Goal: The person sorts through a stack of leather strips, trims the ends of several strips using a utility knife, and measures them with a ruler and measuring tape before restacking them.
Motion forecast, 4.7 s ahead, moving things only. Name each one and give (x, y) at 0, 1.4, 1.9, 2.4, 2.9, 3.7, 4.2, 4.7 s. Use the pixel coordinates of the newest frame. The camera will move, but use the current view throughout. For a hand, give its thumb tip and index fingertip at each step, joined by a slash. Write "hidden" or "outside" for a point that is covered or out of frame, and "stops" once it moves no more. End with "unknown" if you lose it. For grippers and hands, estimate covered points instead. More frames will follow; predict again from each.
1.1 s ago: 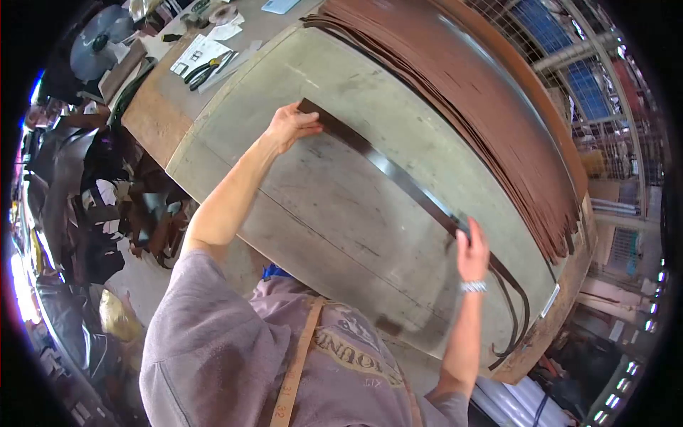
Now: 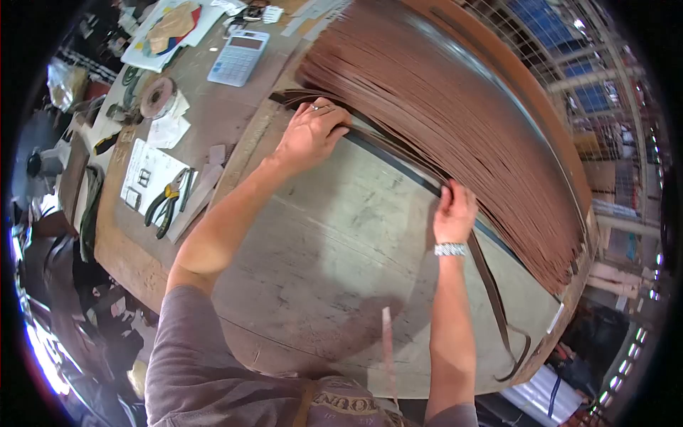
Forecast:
long dark brown leather strips: (435, 174) (452, 185) (451, 183) (502, 231) (503, 240) (506, 244) (474, 211) (451, 176)
left hand: (342, 131)/(343, 122) (292, 90)/(320, 67) (435, 166)/(459, 149) (438, 162)/(455, 144) (440, 162)/(453, 140) (444, 166)/(454, 141) (437, 169)/(453, 143) (417, 152)/(437, 134)
right hand: (448, 189)/(450, 182) (476, 201)/(489, 185) (482, 214)/(492, 189) (533, 274)/(543, 261) (548, 285)/(557, 275) (562, 282)/(569, 278) (541, 277)/(557, 268) (494, 222)/(504, 203)

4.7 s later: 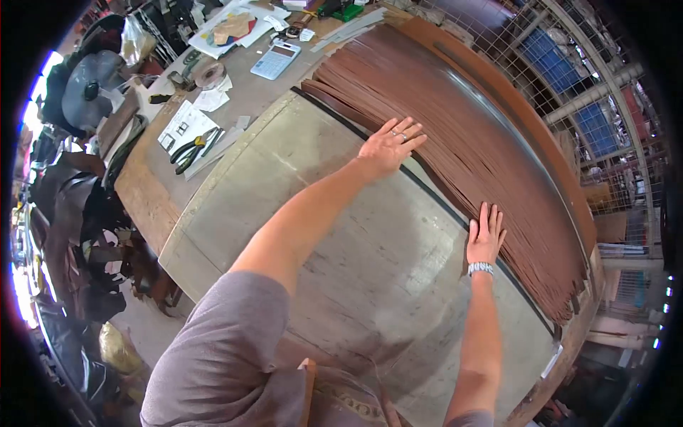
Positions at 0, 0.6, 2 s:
long dark brown leather strips: (443, 188) (429, 181) (487, 241)
left hand: (399, 142)/(417, 128) (357, 114)/(368, 105) (352, 121)/(362, 92)
right hand: (475, 219)/(486, 201) (435, 179)/(442, 160) outside

